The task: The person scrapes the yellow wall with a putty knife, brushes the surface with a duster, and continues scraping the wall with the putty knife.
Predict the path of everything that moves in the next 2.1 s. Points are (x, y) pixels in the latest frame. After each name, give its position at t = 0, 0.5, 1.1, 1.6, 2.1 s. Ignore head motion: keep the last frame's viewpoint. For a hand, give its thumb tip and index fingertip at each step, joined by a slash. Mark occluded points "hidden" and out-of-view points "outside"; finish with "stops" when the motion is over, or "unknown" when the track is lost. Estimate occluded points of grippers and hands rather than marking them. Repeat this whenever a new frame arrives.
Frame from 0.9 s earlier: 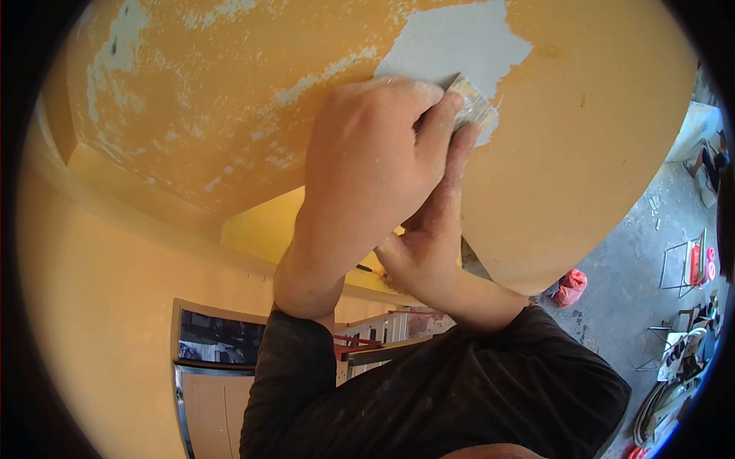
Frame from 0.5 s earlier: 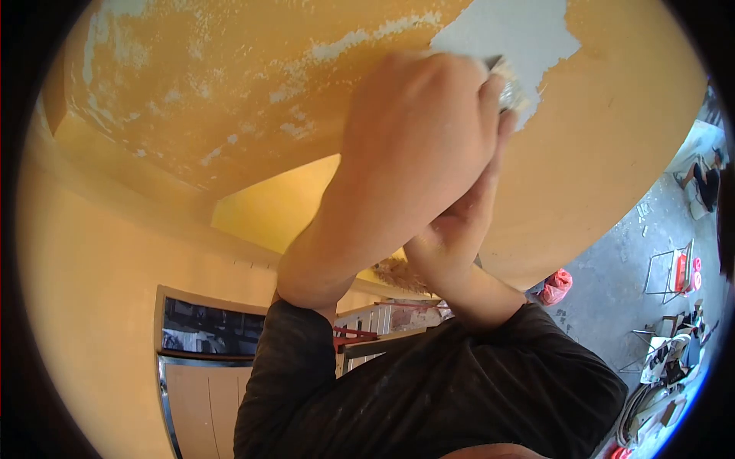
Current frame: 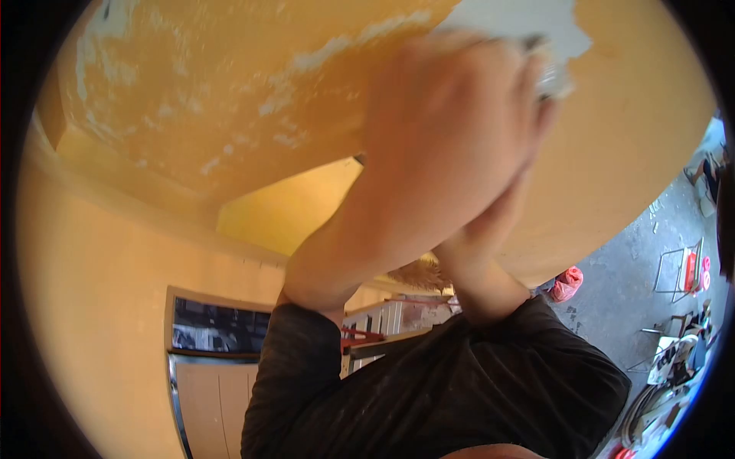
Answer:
metal putty knife: (547, 76) (483, 172) (566, 257) (535, 308) (516, 301)
left hand: (541, 74)/(512, 87) (468, 155)/(459, 157) (490, 265)/(480, 252) (457, 293)/(449, 269) (481, 318)/(481, 294)
right hand: (390, 194)/(533, 114) (415, 247)/(499, 167) (555, 283)/(588, 258) (536, 327)/(542, 308) (519, 301)/(525, 302)

